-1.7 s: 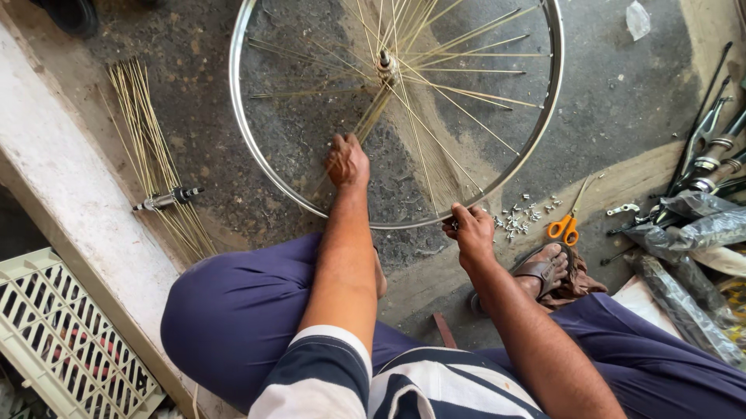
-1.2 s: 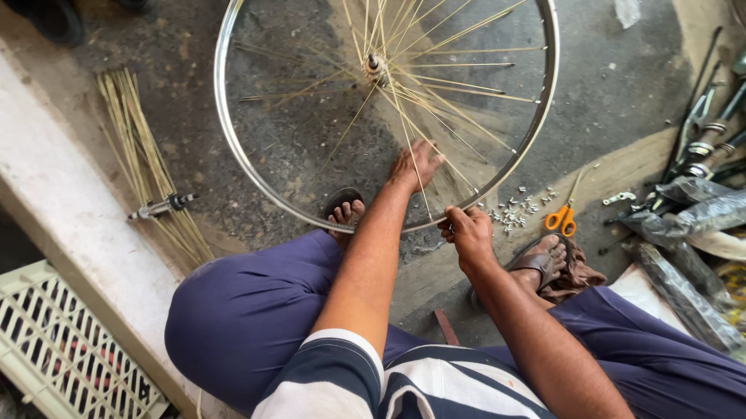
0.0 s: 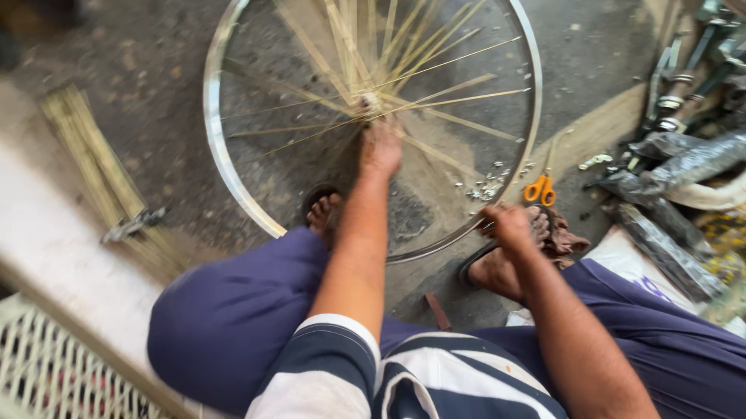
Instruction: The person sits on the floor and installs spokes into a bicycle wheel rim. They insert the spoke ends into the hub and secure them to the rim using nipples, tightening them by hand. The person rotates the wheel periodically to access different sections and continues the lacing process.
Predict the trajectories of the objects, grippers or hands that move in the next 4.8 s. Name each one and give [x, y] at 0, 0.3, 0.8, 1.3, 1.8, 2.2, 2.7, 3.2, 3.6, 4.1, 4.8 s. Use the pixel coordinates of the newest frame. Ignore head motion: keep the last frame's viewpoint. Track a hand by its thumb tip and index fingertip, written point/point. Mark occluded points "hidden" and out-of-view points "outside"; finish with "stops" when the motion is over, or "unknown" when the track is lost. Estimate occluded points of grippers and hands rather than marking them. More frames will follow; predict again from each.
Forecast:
silver bicycle wheel with gold spokes: [371, 102] [376, 105] [379, 103] [372, 102] [366, 94] [358, 96] [353, 93] [360, 96] [362, 102] [365, 113] [366, 107]
left hand: [394, 141]/[397, 118] [426, 182]/[430, 180] [407, 176]/[388, 171] [353, 133]/[359, 131] [332, 103]/[347, 95] [347, 99]/[340, 89] [321, 101]/[330, 100] [339, 134]/[334, 129] [350, 169]/[348, 177] [364, 189]/[354, 191] [416, 220]/[412, 205]
right hand: [486, 209]/[480, 214] [497, 188]/[497, 194] [473, 204]/[475, 209] [479, 164]/[479, 161] [459, 170]/[463, 165] [411, 224]/[413, 221] [416, 222]/[419, 217] [418, 224]/[421, 219] [417, 228]/[420, 222] [425, 235]/[428, 228] [445, 222]/[446, 217]

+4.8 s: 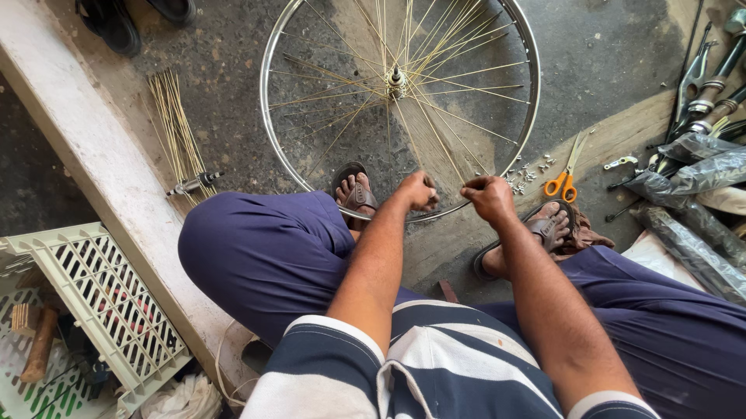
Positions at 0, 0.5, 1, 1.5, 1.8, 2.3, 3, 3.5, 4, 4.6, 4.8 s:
left hand: [436, 191]/[434, 178] [449, 184]/[445, 181] [468, 182]/[464, 189] [470, 180]/[466, 192] [470, 182]/[464, 192] [474, 189]/[472, 189] [476, 191]/[471, 192] [476, 195]/[468, 195] stops
right hand: [462, 190]/[464, 187] [471, 208]/[464, 203] [475, 206]/[474, 201] [475, 197]/[485, 195] [472, 198]/[482, 196] [471, 199]/[476, 195] [479, 207]/[480, 200] [484, 203]/[487, 199] [482, 205]/[483, 201] [478, 205]/[478, 204] [477, 206]/[477, 205]

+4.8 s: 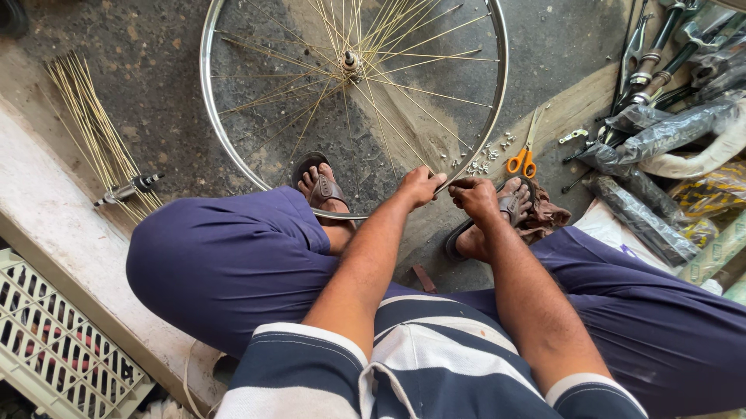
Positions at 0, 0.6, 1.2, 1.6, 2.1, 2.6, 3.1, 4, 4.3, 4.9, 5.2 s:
left hand: [444, 178]/[435, 179] [445, 179]/[433, 183] [444, 181]/[432, 185] [397, 189]/[396, 188] [435, 169]/[430, 169] [434, 170]/[428, 170] [432, 170]/[427, 170] [434, 175]/[429, 167] stops
right hand: [450, 187]/[449, 186] [450, 194]/[447, 192] [449, 196]/[447, 193] [447, 190]/[446, 189] [445, 192]/[446, 188] [438, 189]/[440, 186] stops

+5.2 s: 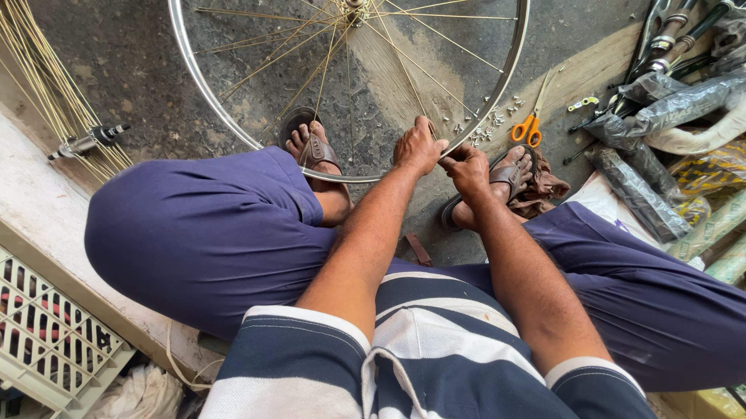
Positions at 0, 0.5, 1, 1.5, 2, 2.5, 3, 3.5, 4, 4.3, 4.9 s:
silver bicycle wheel with gold spokes: [352, 10] [353, 9] [351, 3] outside outside outside outside outside outside outside outside
left hand: [441, 145]/[428, 130] [441, 144]/[430, 127] [441, 144]/[431, 123] [444, 141]/[429, 126] [445, 140]/[435, 119] [448, 138]/[434, 122] [447, 140]/[438, 125] [453, 135]/[441, 121] [396, 56]/[385, 56] [320, 48]/[316, 48] [393, 66]/[392, 67]
right hand: [439, 159]/[445, 158] [439, 159]/[444, 157] [439, 158]/[445, 156] [440, 157]/[445, 156] [442, 153]/[446, 152] [441, 156]/[446, 153] [442, 156]/[447, 153] [445, 152]/[450, 148] [465, 134]/[465, 131] [462, 133]/[465, 132] [460, 137]/[465, 138]

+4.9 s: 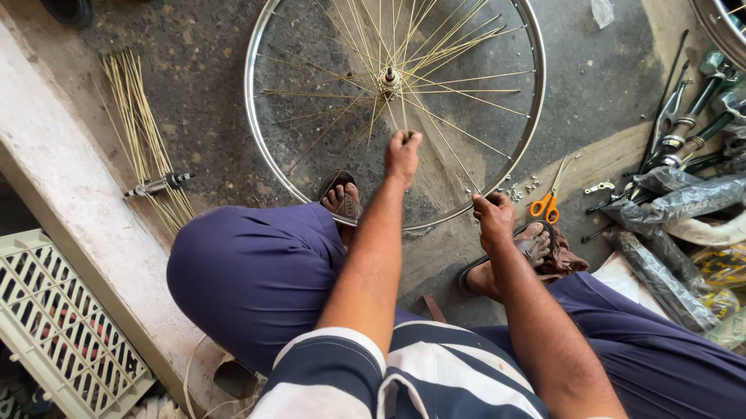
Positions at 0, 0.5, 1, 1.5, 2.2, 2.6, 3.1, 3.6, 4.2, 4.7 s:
silver bicycle wheel with gold spokes: [393, 83] [396, 81] [400, 89] [398, 80] [383, 79] [380, 78] stops
left hand: [419, 135]/[418, 136] [408, 173]/[400, 158] [421, 220]/[410, 208] [449, 201]/[439, 198] [457, 190]/[452, 190] [458, 187]/[451, 186] [459, 183]/[455, 184] [458, 183]/[453, 185] [459, 190]/[455, 190] [463, 192]/[458, 189]
right hand: [476, 196]/[480, 198] [480, 208]/[479, 197] [491, 226]/[491, 215] [491, 215]/[492, 206] [487, 195]/[484, 187] [480, 195]/[479, 192] [473, 200]/[473, 198] [463, 197]/[464, 195] stops

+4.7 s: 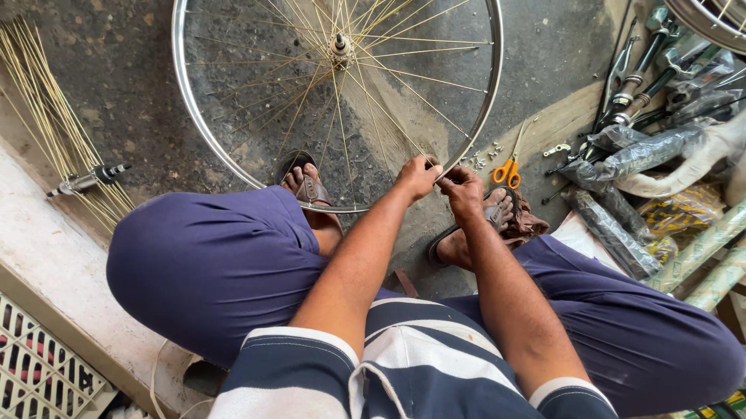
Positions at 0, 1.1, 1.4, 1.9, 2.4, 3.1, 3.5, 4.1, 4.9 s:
silver bicycle wheel with gold spokes: [339, 50] [342, 51] [339, 51] [343, 53] [342, 54] [350, 55] [359, 52] [350, 62] [329, 78]
left hand: [441, 168]/[436, 165] [439, 167]/[424, 170] [437, 166]/[423, 170] [438, 173]/[435, 169] [440, 170]/[438, 169] [443, 169]/[428, 174] [449, 168]/[447, 168] [381, 173]/[372, 161] [416, 171]/[406, 165]
right hand: [438, 176]/[441, 175] [453, 182]/[450, 177] [446, 181]/[445, 178] [443, 181]/[442, 180] [444, 189]/[441, 183] [441, 194]/[440, 190] [442, 193]/[439, 190] [435, 190]/[433, 186] [423, 192]/[429, 189]

